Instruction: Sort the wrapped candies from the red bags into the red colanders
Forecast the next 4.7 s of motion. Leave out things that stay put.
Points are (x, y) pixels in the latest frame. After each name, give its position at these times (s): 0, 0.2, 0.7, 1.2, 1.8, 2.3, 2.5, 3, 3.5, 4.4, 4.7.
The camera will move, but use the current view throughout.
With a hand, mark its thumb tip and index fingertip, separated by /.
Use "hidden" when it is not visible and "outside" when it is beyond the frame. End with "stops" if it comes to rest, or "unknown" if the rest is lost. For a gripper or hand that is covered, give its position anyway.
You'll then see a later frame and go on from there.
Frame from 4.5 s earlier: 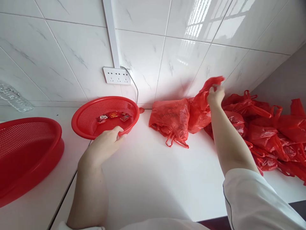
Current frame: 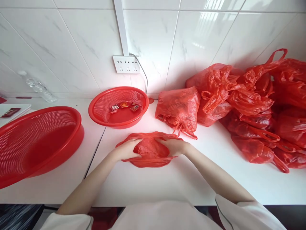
small round red colander: (119, 107) (119, 107) (121, 98) (135, 93) (144, 95) (118, 86) (117, 87) (135, 91) (132, 90) (132, 91) (143, 96)
red plastic bag with handles: (150, 149) (149, 141) stops
small dark red and gold candy: hidden hidden (137, 95) hidden hidden (159, 117) (157, 121) (149, 147) stops
red rectangular candy packet: (135, 107) (135, 107) (135, 107) (135, 107) (135, 107) (135, 107) (135, 107) (148, 124) (151, 114) (164, 140) (164, 140)
dark red candy with white pattern: (114, 109) (114, 109) (114, 109) (114, 109) (114, 109) (114, 109) (114, 109) (114, 109) (114, 109) (114, 109) (146, 126)
left hand: (142, 154)/(145, 140) (127, 125)/(134, 133) (124, 124)/(123, 124) (135, 133)/(135, 132) (141, 136)/(141, 131) (133, 132)/(135, 130) (132, 131)/(134, 128) (139, 135)/(141, 129) (137, 134)/(139, 128) (138, 134)/(139, 128) (143, 138)/(143, 130)
right hand: (165, 155)/(156, 138) (162, 146)/(154, 136) (162, 135)/(154, 127) (164, 118)/(160, 118) (161, 126)/(157, 119) (161, 117)/(158, 115) (160, 121)/(157, 119) (152, 127)/(149, 123) (155, 119)/(154, 118) (154, 129)/(147, 128) (149, 130)/(143, 123)

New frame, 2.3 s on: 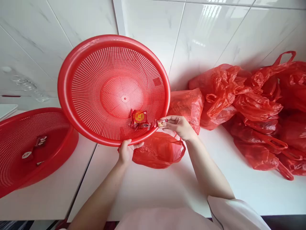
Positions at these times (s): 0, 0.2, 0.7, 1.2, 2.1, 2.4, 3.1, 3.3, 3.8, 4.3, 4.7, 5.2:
small round red colander: (114, 91) (113, 91) (137, 96) (132, 95) (132, 95) (148, 101) (134, 97) (136, 97) (142, 100) (131, 96) (127, 95) (131, 97)
small dark red and gold candy: (161, 124) (160, 128) (150, 157) stops
red rectangular candy packet: (145, 125) (145, 125) (149, 131) (153, 122) (168, 152) stops
dark red candy with white pattern: (132, 121) (132, 121) (132, 121) (132, 121) (132, 121) (145, 131) (153, 128) (155, 127) (159, 141) (163, 154) stops
small orange-red candy packet: (109, 95) (109, 95) (109, 95) (109, 95) (109, 95) (109, 95) (109, 95) (109, 95) (144, 130) (152, 130) (155, 121) (155, 127)
left hand: (132, 138)/(134, 136) (131, 137)/(133, 134) (139, 142)/(140, 135) (137, 140)/(139, 134) (138, 141)/(138, 133) (143, 146)/(143, 136) (138, 141)/(141, 135) (138, 141)/(141, 135) (142, 143)/(144, 135) (136, 140)/(138, 131) stops
right hand: (163, 124)/(160, 120) (163, 129)/(159, 125) (153, 133)/(149, 128) (158, 126)/(156, 124) (155, 136)/(148, 135) (150, 135)/(143, 128) (156, 125)/(153, 123) (156, 125)/(155, 123) (150, 135)/(146, 130) (151, 132)/(148, 129) (155, 123)/(155, 126) (154, 125)/(153, 128)

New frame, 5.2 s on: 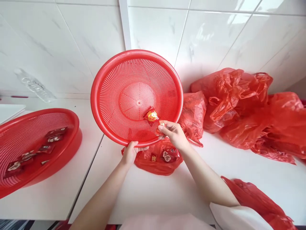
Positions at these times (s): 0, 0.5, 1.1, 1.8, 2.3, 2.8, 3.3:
small round red colander: (137, 98) (135, 99) (135, 97) (150, 100) (136, 96) (116, 96) (114, 104)
small orange-red candy packet: (160, 128) (157, 129) (158, 145) (158, 145) (158, 145) (158, 145) hidden
red candy with round gold emblem: (152, 116) (152, 116) (152, 116) (163, 123) (165, 125) (160, 144) (155, 150)
left hand: (139, 140)/(141, 132) (138, 140)/(139, 132) (138, 140)/(140, 132) (142, 142)/(146, 136) (137, 139)/(139, 133) (123, 131)/(126, 129) (115, 129)/(120, 128)
right hand: (159, 126)/(157, 129) (156, 131)/(156, 136) (160, 137)/(165, 146) (161, 123)/(158, 121) (163, 124)/(160, 120) (163, 150)/(155, 143) (170, 143)/(166, 136)

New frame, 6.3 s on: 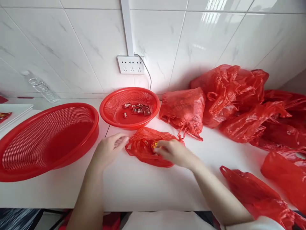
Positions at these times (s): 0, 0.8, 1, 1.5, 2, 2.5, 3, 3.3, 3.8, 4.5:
red plastic bag with handles: (151, 148) (151, 148) (151, 148) (151, 148) (151, 148) (151, 148) (151, 148) (151, 148) (151, 148) (160, 146)
tied red plastic bag: (256, 195) (253, 191) (252, 176) (250, 146) (246, 145) (246, 145) (246, 145) (246, 145) hidden hidden
crumpled empty red plastic bags: (286, 176) (286, 176) (286, 176) (286, 176) (291, 152) (265, 113) (288, 69) outside (183, 70) (172, 78)
left hand: (129, 139)/(129, 138) (135, 142)/(131, 139) (137, 144)/(134, 141) (136, 138)/(132, 137) (133, 140)/(131, 141) (126, 140)/(124, 142) (122, 143)/(121, 143) (125, 141)/(125, 142) (133, 146)/(131, 145) (132, 134)/(130, 140)
right hand: (157, 152)/(158, 155) (250, 189)/(251, 174) (262, 167)/(254, 157) (252, 149)/(267, 149) (288, 148)/(302, 145) (262, 106)/(265, 108) unknown

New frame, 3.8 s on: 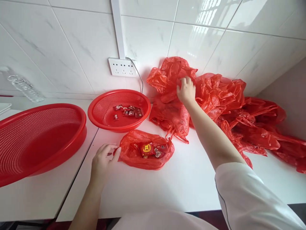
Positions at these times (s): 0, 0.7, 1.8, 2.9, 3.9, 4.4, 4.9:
red plastic bag with handles: (146, 150) (146, 150) (154, 148) (142, 143) (134, 146) (142, 137) (139, 147)
crumpled empty red plastic bags: (171, 77) (160, 83) stops
left hand: (120, 150)/(118, 149) (118, 138)/(115, 145) (151, 129)/(156, 121) unknown
right hand: (178, 88)/(178, 83) (177, 130)/(177, 132) (151, 132)/(147, 125) (147, 134)/(138, 129) (152, 122)/(143, 120) (143, 131)/(140, 124) (166, 136)/(170, 144)

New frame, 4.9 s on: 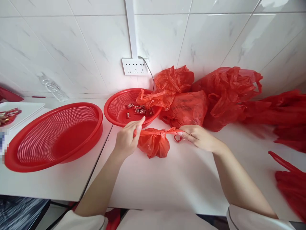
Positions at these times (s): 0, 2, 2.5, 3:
red plastic bag with handles: (154, 142) hidden (262, 129) (262, 129)
left hand: (140, 127)/(146, 118) (138, 133)/(138, 127) (137, 132)/(137, 125) (133, 133)/(134, 124)

